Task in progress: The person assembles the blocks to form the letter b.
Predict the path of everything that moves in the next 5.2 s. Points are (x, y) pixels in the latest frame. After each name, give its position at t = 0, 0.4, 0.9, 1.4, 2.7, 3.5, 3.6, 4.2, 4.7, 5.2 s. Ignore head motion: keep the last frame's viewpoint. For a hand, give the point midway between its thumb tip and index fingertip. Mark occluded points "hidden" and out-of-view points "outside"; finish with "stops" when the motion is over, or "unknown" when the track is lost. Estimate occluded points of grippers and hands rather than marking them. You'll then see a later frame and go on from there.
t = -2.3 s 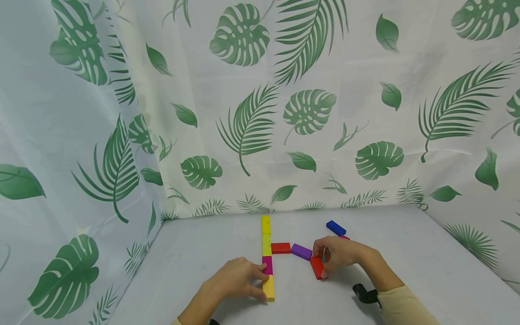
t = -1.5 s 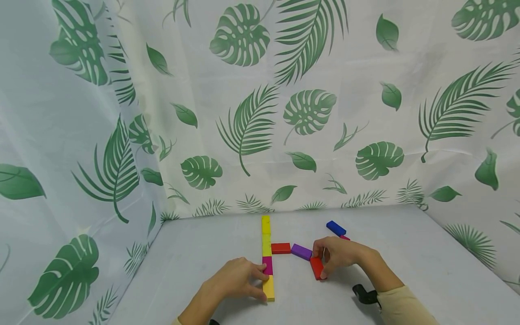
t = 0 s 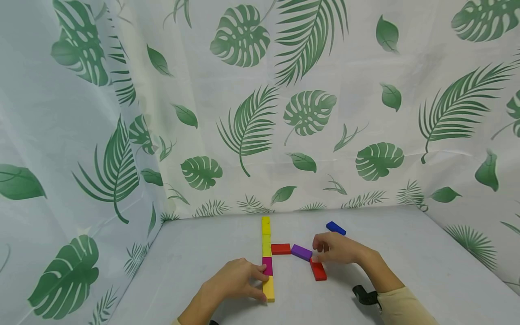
blue block: (336, 228) (336, 228) (336, 228) (334, 229) (330, 234) (323, 241) (322, 242) stops
right hand: (321, 254) (323, 238) (328, 231) (333, 227) (334, 233) (329, 241) (328, 242) (328, 242) stops

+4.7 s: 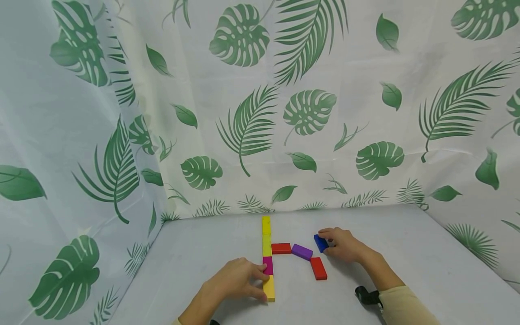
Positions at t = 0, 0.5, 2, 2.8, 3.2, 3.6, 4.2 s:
blue block: (321, 243) (321, 245) (321, 240) (310, 250) (306, 258) (303, 266) (301, 282)
right hand: (329, 242) (327, 245) (327, 241) (315, 250) (311, 260) (309, 268) (307, 279)

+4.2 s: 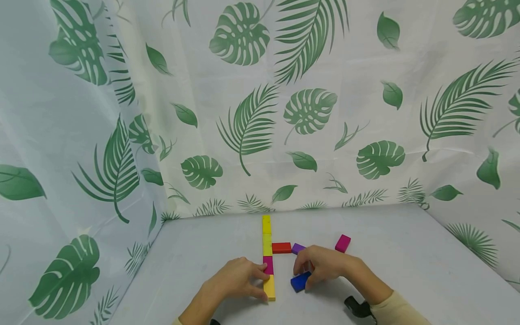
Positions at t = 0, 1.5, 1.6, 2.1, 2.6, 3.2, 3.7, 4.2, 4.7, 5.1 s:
blue block: (301, 282) (309, 289) (309, 290) (309, 289) stops
right hand: (307, 279) (313, 287) (314, 287) (315, 286) (315, 285) (316, 285) (316, 285) (316, 285) (310, 265) (312, 242)

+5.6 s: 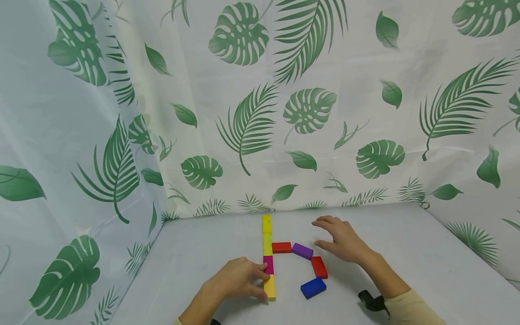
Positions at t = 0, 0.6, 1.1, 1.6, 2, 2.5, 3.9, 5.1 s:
magenta block: (343, 242) (343, 242) (343, 242) (343, 242) (343, 242) (342, 244) (336, 243) (309, 240)
right hand: (321, 233) (329, 230) (336, 230) (340, 230) (345, 233) (348, 242) (342, 243) (315, 241)

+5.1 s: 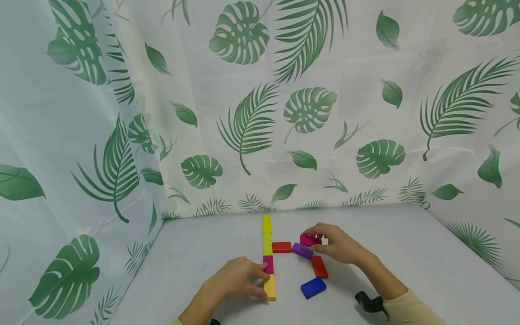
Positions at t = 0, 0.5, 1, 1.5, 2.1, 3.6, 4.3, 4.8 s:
magenta block: (310, 240) (303, 246) (298, 252) (293, 258) (289, 271) (287, 288) stops
right hand: (315, 241) (308, 246) (304, 251) (300, 258) (295, 271) (292, 285) (291, 286) (303, 280)

